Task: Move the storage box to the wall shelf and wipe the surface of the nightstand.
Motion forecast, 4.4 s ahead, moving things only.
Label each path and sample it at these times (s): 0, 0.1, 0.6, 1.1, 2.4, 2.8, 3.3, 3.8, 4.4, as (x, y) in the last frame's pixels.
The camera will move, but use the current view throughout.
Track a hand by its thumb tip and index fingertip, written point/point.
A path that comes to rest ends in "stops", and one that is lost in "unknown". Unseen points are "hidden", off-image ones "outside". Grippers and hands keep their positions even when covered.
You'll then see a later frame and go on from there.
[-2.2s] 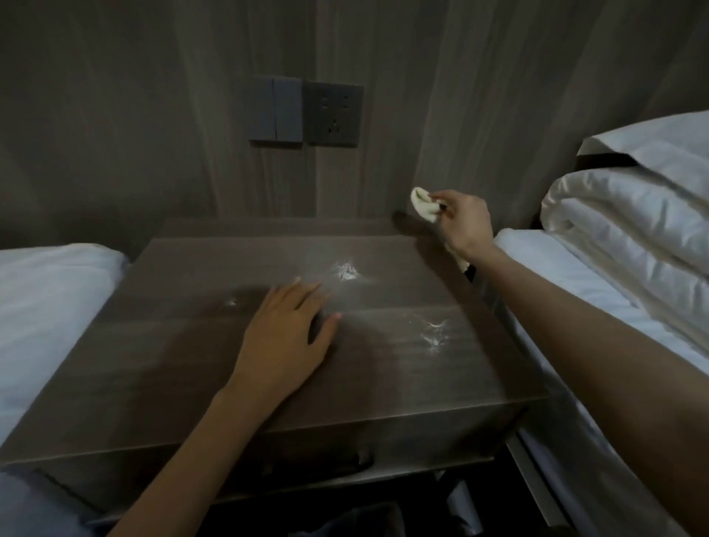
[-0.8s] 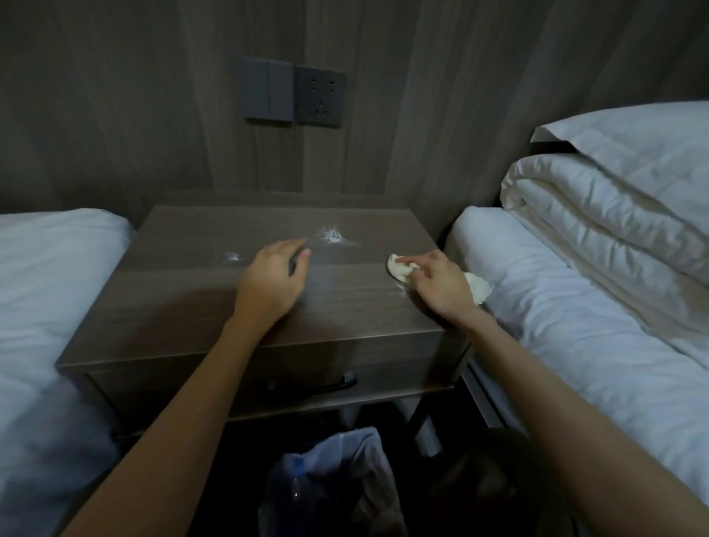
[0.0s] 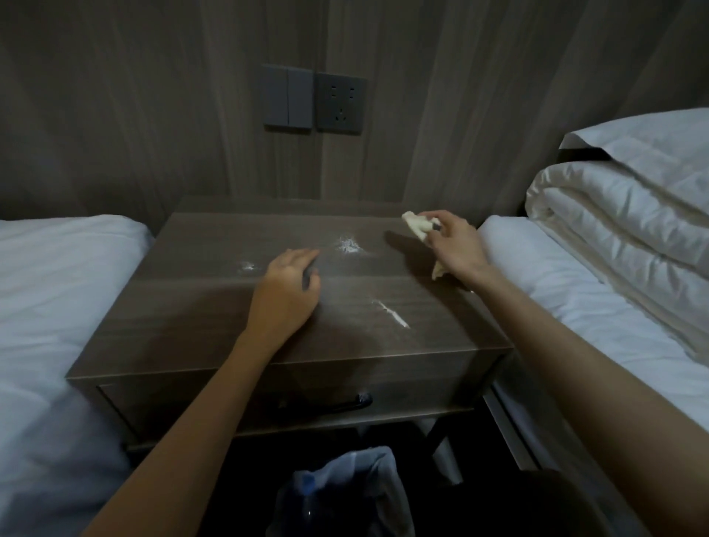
pale yellow polka-dot cloth: (423, 229) (415, 223) (368, 203) (352, 222) (403, 216) (365, 208) (313, 206) (323, 254) (353, 291)
left hand: (313, 274)/(314, 253) (315, 271)/(316, 248) (329, 269)/(326, 245) (316, 268)/(320, 246) (306, 265)/(309, 249) (312, 264)/(304, 240) (311, 264)/(304, 241) (287, 254)/(286, 232) (291, 279)/(297, 249)
right hand: (433, 233)/(419, 217) (423, 228)/(411, 213) (370, 206)/(365, 208) (357, 220)/(339, 219) (406, 216)/(391, 203) (366, 208)/(363, 206) (315, 212)/(302, 205) (332, 257)/(309, 254) (363, 288)/(335, 286)

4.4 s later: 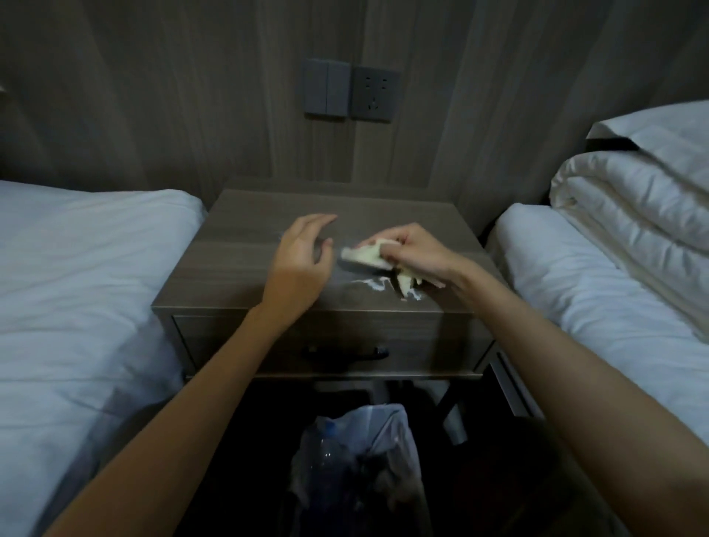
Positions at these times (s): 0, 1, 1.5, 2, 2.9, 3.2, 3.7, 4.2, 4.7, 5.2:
pale yellow polka-dot cloth: (377, 257) (456, 266) (452, 266) (438, 265) (414, 318) (404, 256) (352, 267) (379, 325) (480, 275) (404, 297)
trash bin with white liner: (358, 471) (360, 482) (373, 461) (380, 451) (377, 458) stops
left hand: (325, 242)/(331, 217) (313, 449)/(294, 432) (314, 427)/(309, 425) (330, 422)/(321, 404) (276, 342)/(276, 294) stops
right hand: (385, 254)/(361, 252) (459, 269)/(450, 255) (455, 265)/(446, 253) (441, 266)/(434, 254) (421, 313)/(399, 307) (417, 258)/(396, 245) (359, 263)/(340, 262) (383, 316)/(362, 320) (491, 281)/(483, 273) (409, 299)/(398, 280)

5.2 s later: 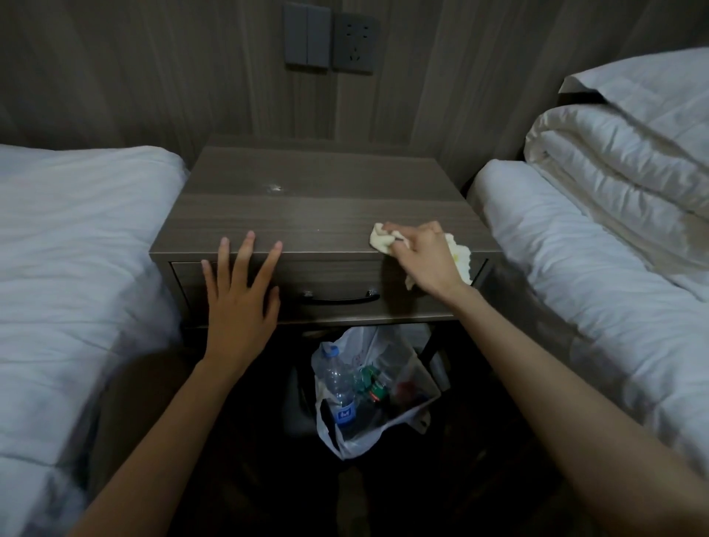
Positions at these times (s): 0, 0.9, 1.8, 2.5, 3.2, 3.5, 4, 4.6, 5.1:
pale yellow polka-dot cloth: (393, 240) (408, 237) (406, 236) (310, 162) (273, 140) (266, 160) (280, 233) (327, 191) (317, 162)
trash bin with white liner: (373, 390) (372, 380) (312, 374) (324, 389) stops
left hand: (273, 289)/(274, 243) (374, 438)/(378, 403) (309, 447)/(314, 410) (214, 205)/(204, 177) (201, 199)/(194, 178) (193, 199)/(188, 181) (183, 211)/(176, 198) (189, 229)/(180, 215) (179, 198)/(176, 188)
right hand: (398, 240)/(387, 225) (417, 245)/(403, 226) (417, 243)/(402, 227) (326, 166)/(301, 152) (277, 139)/(268, 134) (268, 159)/(254, 155) (284, 231)/(260, 227) (340, 190)/(312, 178) (322, 158)/(313, 151)

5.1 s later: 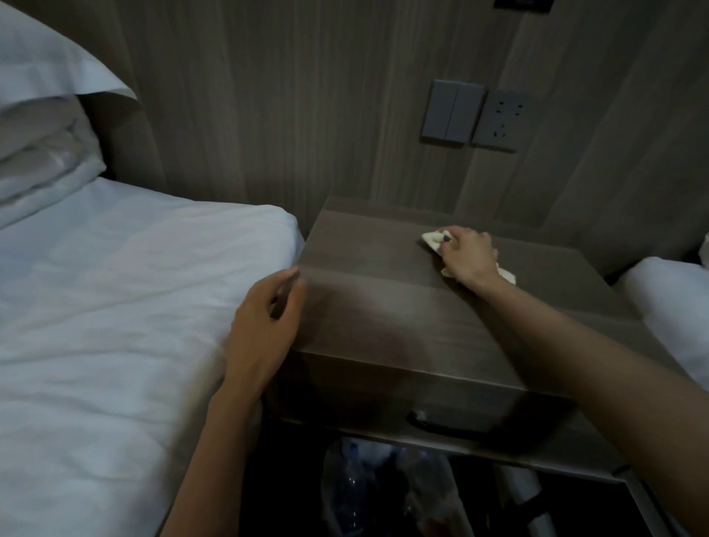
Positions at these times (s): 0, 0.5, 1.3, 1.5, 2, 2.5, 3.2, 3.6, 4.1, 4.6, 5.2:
pale yellow polka-dot cloth: (441, 242) (404, 208) (317, 244) (308, 280) (359, 371) (422, 255) (440, 382) (546, 316) (453, 375) (517, 460) outside
left hand: (301, 281)/(297, 265) (304, 272)/(299, 248) (268, 285)/(268, 264) (260, 284)/(262, 270) (283, 305)/(282, 290) (296, 303)/(300, 289) (311, 316)/(305, 289) (329, 326)/(324, 302) (333, 335)/(326, 313) (379, 411)/(382, 367) (459, 408)/(483, 396)
right hand: (449, 240)/(437, 229) (406, 209)/(405, 208) (320, 247)/(307, 247) (312, 276)/(295, 272) (360, 356)/(338, 354) (425, 257)/(419, 247) (465, 373)/(424, 352) (545, 316)/(535, 304) (451, 372)/(436, 352) (505, 428)/(504, 399) (594, 476)/(602, 448)

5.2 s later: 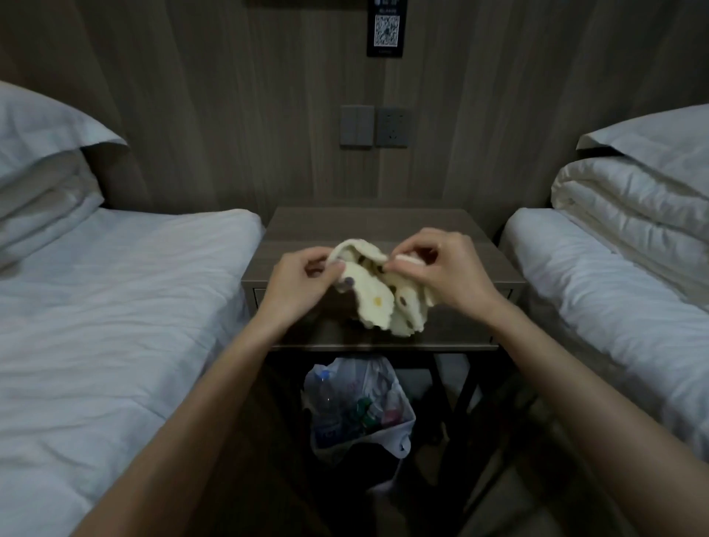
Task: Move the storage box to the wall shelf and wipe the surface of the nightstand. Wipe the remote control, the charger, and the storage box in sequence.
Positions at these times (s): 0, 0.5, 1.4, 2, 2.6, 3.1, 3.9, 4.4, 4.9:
pale yellow polka-dot cloth: (379, 288) (382, 219) (442, 205) (437, 213) (445, 212) stops
left hand: (340, 265)/(348, 255) (369, 175)/(372, 187) (380, 213)/(381, 204) (376, 228)/(374, 222) (354, 147)/(353, 133) outside outside outside (274, 50)/outside
right hand: (384, 267)/(389, 257) (419, 182)/(416, 170) (449, 200)/(462, 189) (427, 215)/(430, 211) (408, 113)/(406, 94) outside outside outside (404, 48)/outside

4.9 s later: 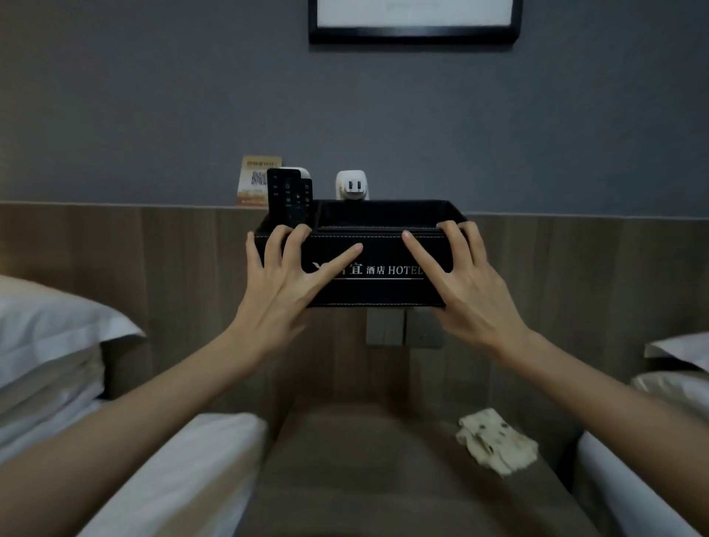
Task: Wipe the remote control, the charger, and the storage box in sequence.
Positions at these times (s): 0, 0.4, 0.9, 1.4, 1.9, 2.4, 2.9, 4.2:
black hotel storage box: (360, 257) (367, 405) (366, 452) (361, 440) (354, 411) stops
slim black remote control: (301, 203) (303, 361) (311, 410) (309, 415) (307, 385) (305, 387) (306, 383) (403, 479)
left hand: (300, 291)/(346, 236) (296, 460)/(352, 398) (304, 486)/(353, 444) (279, 525)/(341, 457) (314, 461)/(341, 417) (308, 446)/(311, 403) (300, 453)/(298, 410) (394, 484)/(403, 450)
right hand: (440, 290)/(415, 229) (447, 452)/(405, 389) (437, 505)/(403, 438) (434, 500)/(391, 448) (407, 449)/(374, 411) (373, 410)/(362, 387) (302, 388)/(309, 368) (409, 441)/(409, 424)

